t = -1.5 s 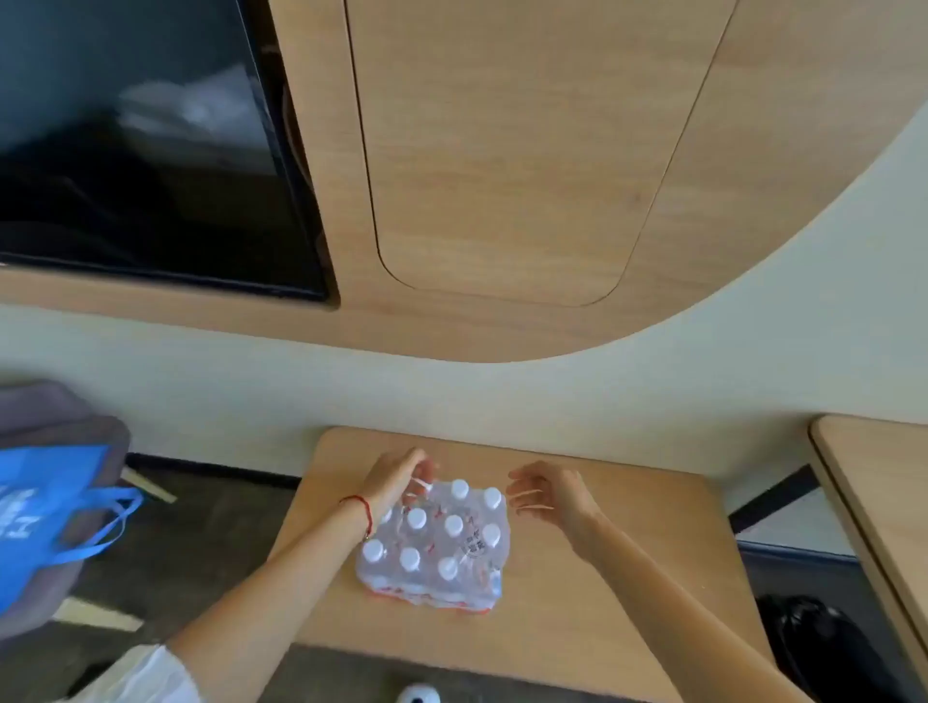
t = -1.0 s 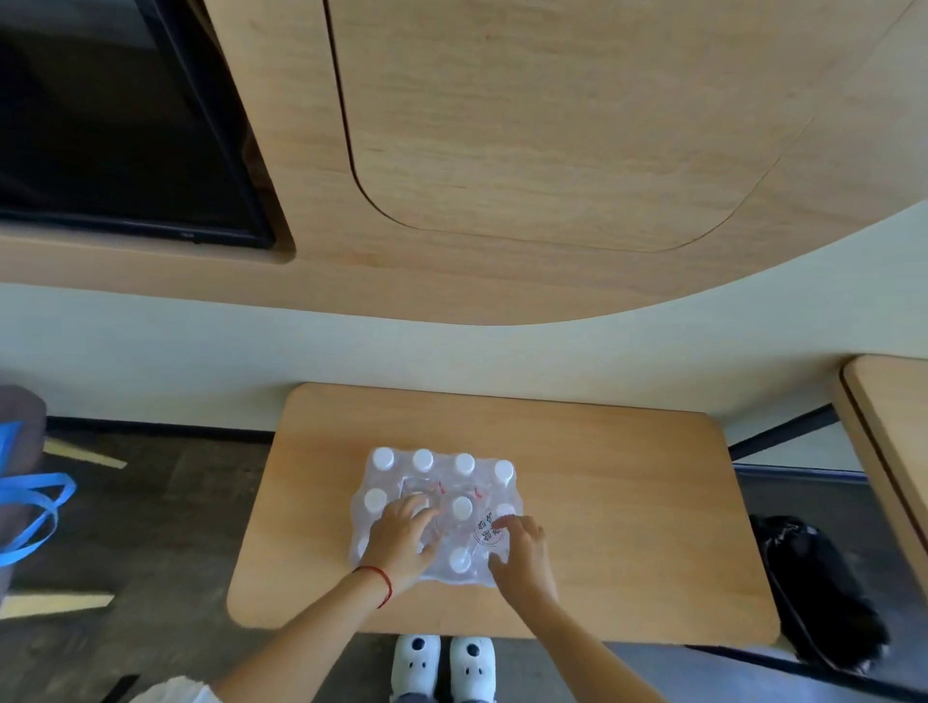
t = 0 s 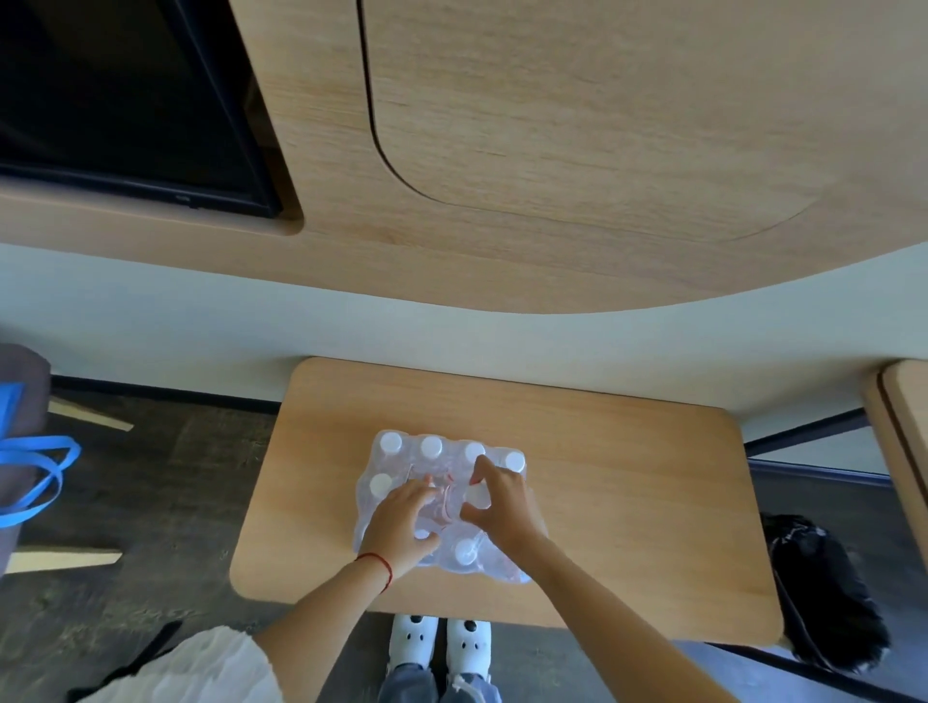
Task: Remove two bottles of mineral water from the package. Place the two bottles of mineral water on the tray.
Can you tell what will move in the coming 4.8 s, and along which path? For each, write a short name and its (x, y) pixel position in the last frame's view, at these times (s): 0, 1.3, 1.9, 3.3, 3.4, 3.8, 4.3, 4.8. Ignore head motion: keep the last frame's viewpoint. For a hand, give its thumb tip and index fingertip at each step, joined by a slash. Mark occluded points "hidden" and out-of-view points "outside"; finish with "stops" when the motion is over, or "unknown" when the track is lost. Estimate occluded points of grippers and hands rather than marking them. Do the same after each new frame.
clear water bottle with white cap: hidden (364, 485) (377, 462) outside outside outside outside outside
clear water bottle with white cap: hidden (427, 505) (473, 478) outside outside outside outside outside
left hand: (441, 528)/(442, 487) (395, 505)/(391, 465) (416, 484)/(411, 440) outside outside outside outside outside
right hand: (462, 503)/(473, 480) (411, 504)/(418, 475) (496, 427)/(515, 439) outside outside outside outside outside

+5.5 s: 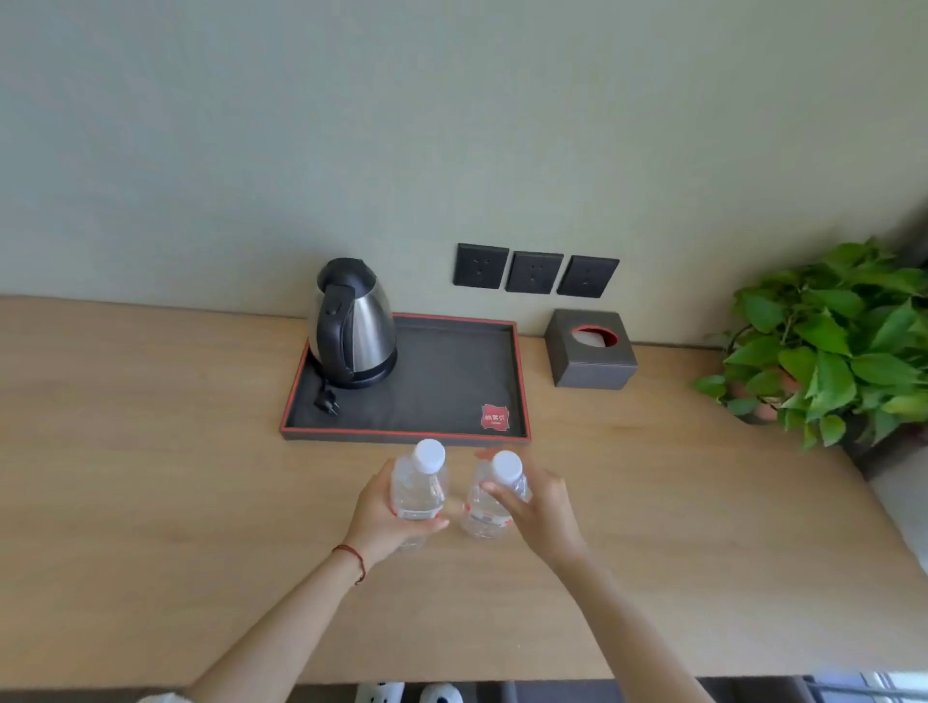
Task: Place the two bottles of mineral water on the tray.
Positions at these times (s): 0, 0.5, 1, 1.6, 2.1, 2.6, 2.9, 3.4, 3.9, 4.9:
clear water bottle with white cap: (418, 494) (415, 483) (417, 487) (420, 484) (423, 478) (419, 480) (410, 436) (438, 299) stops
clear water bottle with white cap: (493, 497) (495, 489) (494, 442) (481, 314) (482, 301) stops
left hand: (445, 527)/(422, 474) (451, 521)/(424, 452) (451, 449)/(423, 459) (448, 450)/(427, 465) (448, 450)/(423, 466) (443, 478)/(429, 458) (431, 407)/(400, 405) (445, 259)/(421, 263) (465, 271)/(446, 265) (446, 275)/(447, 257)
right hand: (481, 476)/(485, 460) (483, 463)/(516, 446) (493, 398)/(517, 393) (485, 282)/(485, 270) (487, 267)/(487, 254) (488, 266)/(489, 254) (491, 267)/(490, 255) (493, 268)/(489, 255) stops

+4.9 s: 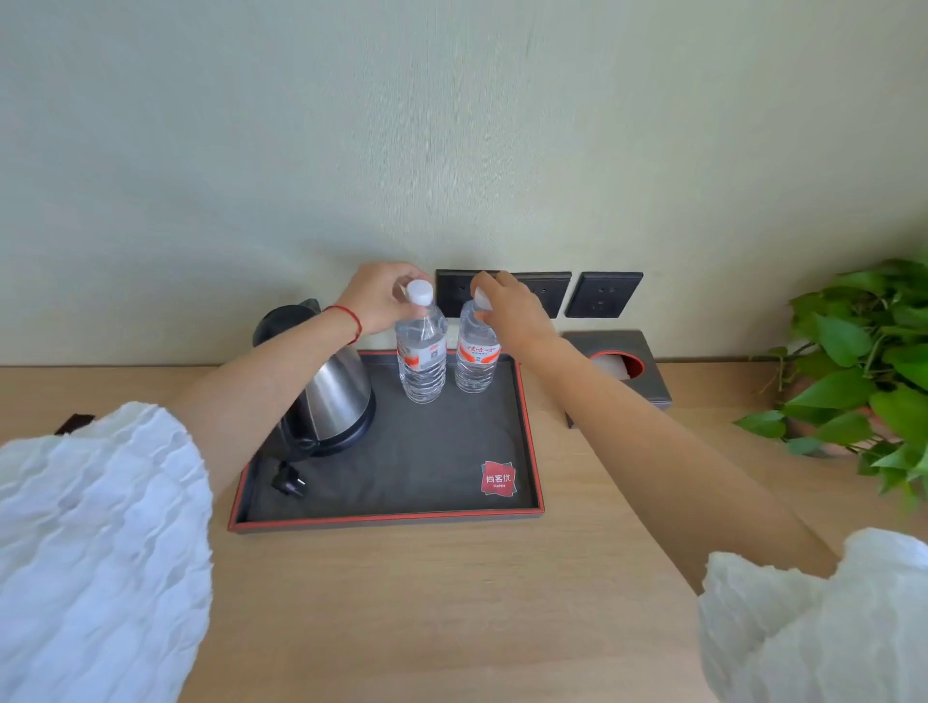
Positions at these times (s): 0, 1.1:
left hand: (422, 317)/(422, 291) (448, 301)/(425, 279)

